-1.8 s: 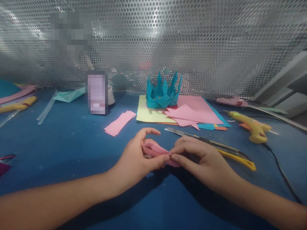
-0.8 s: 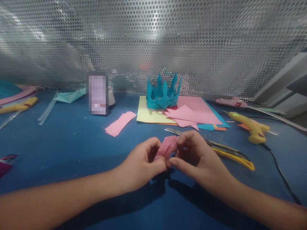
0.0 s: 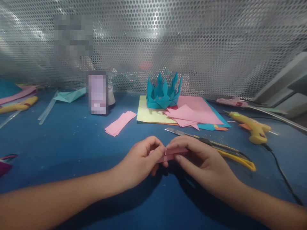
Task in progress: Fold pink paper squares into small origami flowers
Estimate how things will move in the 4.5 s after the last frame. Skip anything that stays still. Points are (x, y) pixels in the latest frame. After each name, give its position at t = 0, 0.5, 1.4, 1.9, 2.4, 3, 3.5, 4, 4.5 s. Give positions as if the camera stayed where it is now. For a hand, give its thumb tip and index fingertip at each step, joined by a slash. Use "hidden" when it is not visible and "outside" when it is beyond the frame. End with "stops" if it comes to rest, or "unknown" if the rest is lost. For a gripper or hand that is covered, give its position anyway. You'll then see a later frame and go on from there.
folded pink paper flower piece: (169, 154) (169, 158) (170, 162) (171, 161) (167, 151) (166, 149) (165, 151) (162, 144) (159, 145)
left hand: (167, 146)/(164, 155) (169, 152)/(163, 160) (172, 153)/(167, 160) (174, 158)/(170, 161) (169, 148)/(164, 146) (169, 149)/(169, 147) (169, 156)/(167, 147) (166, 144)/(167, 142) (163, 143)/(163, 142)
right hand: (176, 155)/(168, 152) (174, 156)/(170, 157) (175, 158)/(173, 157) (174, 159)/(174, 159) (170, 153)/(172, 147) (177, 153)/(171, 155) (176, 156)/(169, 156) (177, 153)/(169, 146) (177, 157)/(169, 148)

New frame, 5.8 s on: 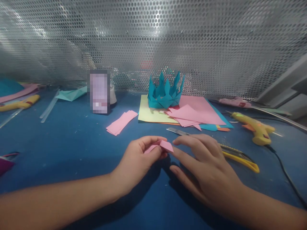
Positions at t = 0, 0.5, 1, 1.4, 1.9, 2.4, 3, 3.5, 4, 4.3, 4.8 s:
folded pink paper flower piece: (163, 146) (165, 145) (166, 152) (165, 153) (166, 153) (166, 154) (166, 154) (168, 154) (167, 157) stops
left hand: (167, 145)/(168, 140) (171, 145)/(172, 143) (173, 151)/(170, 149) (174, 149)/(170, 150) (173, 150)/(168, 146) (171, 149)/(167, 151) (172, 150)/(166, 152) (172, 150)/(168, 154) (171, 149)/(167, 156) (170, 149)/(167, 155) (173, 151)/(166, 156)
right hand: (175, 163)/(167, 149) (180, 155)/(176, 142) (176, 155)/(174, 155) (173, 156)/(173, 156) (173, 156)/(171, 155) (174, 157)/(170, 157) (173, 159)/(170, 157) (174, 156)/(170, 157) (174, 157)/(168, 157) (174, 157)/(167, 158) (173, 160)/(165, 160)

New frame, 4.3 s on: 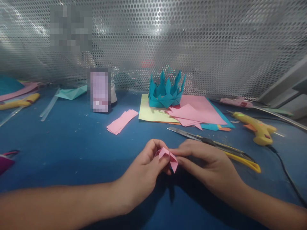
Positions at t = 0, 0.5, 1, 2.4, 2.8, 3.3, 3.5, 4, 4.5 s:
left hand: (172, 149)/(168, 155) (175, 151)/(168, 156) (177, 152)/(169, 154) (178, 152)/(176, 161) (180, 153)/(177, 162) (186, 159)/(177, 165) (181, 155)/(175, 163) (182, 157)/(176, 160) (180, 158)/(174, 161)
right hand: (175, 156)/(168, 158) (174, 159)/(166, 159) (173, 156)/(172, 164) (182, 159)/(190, 165) (181, 156)/(192, 161) (181, 157)/(190, 162) (177, 160)/(184, 156) (178, 155)/(190, 149) (175, 156)/(178, 154)

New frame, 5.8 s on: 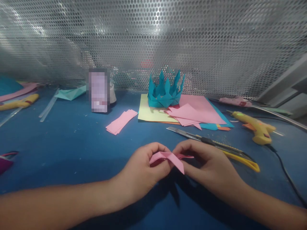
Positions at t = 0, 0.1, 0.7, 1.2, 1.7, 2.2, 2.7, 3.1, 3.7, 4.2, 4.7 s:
folded pink paper flower piece: (170, 157) (170, 156) (169, 153) (169, 154) (169, 155) (170, 156) (170, 159) (172, 162) (173, 160) (175, 160) (177, 156)
left hand: (175, 161)/(170, 160) (175, 160)/(171, 160) (176, 156)/(170, 152) (171, 152)/(168, 154) (174, 155)/(170, 155) (175, 158)/(172, 159) (181, 166)/(172, 167) (179, 159)/(174, 165) (178, 161)/(170, 167) (179, 156)/(172, 166) (177, 158)/(177, 157)
right hand: (175, 159)/(173, 159) (174, 160)/(172, 158) (176, 156)/(173, 151) (174, 155)/(173, 156) (173, 155)/(180, 161) (176, 161)/(168, 151) (179, 159)/(177, 165) (178, 162)/(177, 164) (176, 158)/(179, 165) (175, 153)/(178, 158) (179, 146)/(182, 148)

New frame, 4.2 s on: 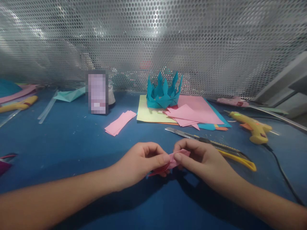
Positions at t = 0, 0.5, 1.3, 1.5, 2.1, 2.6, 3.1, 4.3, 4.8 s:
folded pink paper flower piece: (172, 160) (173, 156) (172, 156) (172, 157) (169, 153) (168, 153) (168, 152) (169, 154) (168, 155)
left hand: (175, 156)/(168, 166) (173, 158)/(173, 158) (174, 159)/(167, 150) (174, 159)/(167, 153) (171, 151)/(161, 154) (170, 150)/(163, 153) (168, 147)/(162, 151) (170, 148)/(171, 145) (173, 155)/(164, 150)
right hand: (172, 153)/(175, 158) (175, 146)/(178, 149) (173, 152)/(180, 144) (173, 153)/(182, 149) (172, 153)/(172, 149) (174, 151)/(176, 148) (172, 152)/(176, 154) (172, 154)/(174, 156) (173, 156)/(172, 161)

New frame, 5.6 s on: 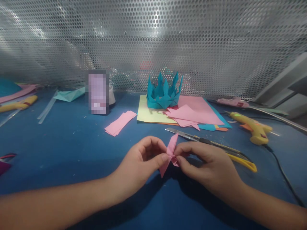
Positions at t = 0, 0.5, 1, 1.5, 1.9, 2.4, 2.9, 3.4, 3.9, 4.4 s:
folded pink paper flower piece: (171, 156) (170, 159) (170, 164) (170, 164) (169, 167) (167, 169) (170, 173) (170, 172) (170, 177) (170, 180)
left hand: (172, 154)/(167, 151) (167, 157)/(169, 159) (165, 163)/(167, 164) (168, 171)/(168, 164) (162, 167)/(168, 164) (161, 169)/(166, 166) (161, 171)/(167, 172) (164, 171)/(168, 169) (163, 174)/(168, 171) (162, 177)/(168, 176)
right hand: (180, 157)/(175, 160) (179, 159)/(173, 162) (178, 163)/(171, 168) (177, 163)/(171, 167) (176, 163)/(171, 167) (173, 163)/(172, 167) (176, 169)/(175, 176) (176, 167)/(177, 174) (174, 172)/(174, 177) (174, 174)/(173, 179)

